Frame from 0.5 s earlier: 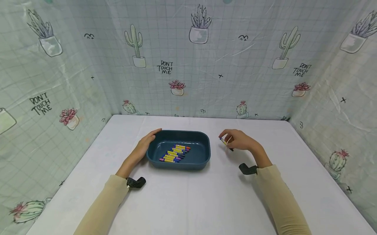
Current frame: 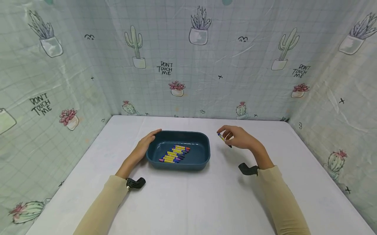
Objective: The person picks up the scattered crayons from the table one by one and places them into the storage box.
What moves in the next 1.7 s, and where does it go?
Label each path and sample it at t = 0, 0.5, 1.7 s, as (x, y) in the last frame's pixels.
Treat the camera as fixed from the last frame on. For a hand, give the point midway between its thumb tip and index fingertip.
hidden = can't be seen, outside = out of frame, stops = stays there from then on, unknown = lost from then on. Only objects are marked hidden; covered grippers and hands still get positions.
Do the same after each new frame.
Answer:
purple crayon with yellow wrapper: (224, 140) (207, 133) (182, 146)
right hand: (220, 138) (202, 133) (182, 145)

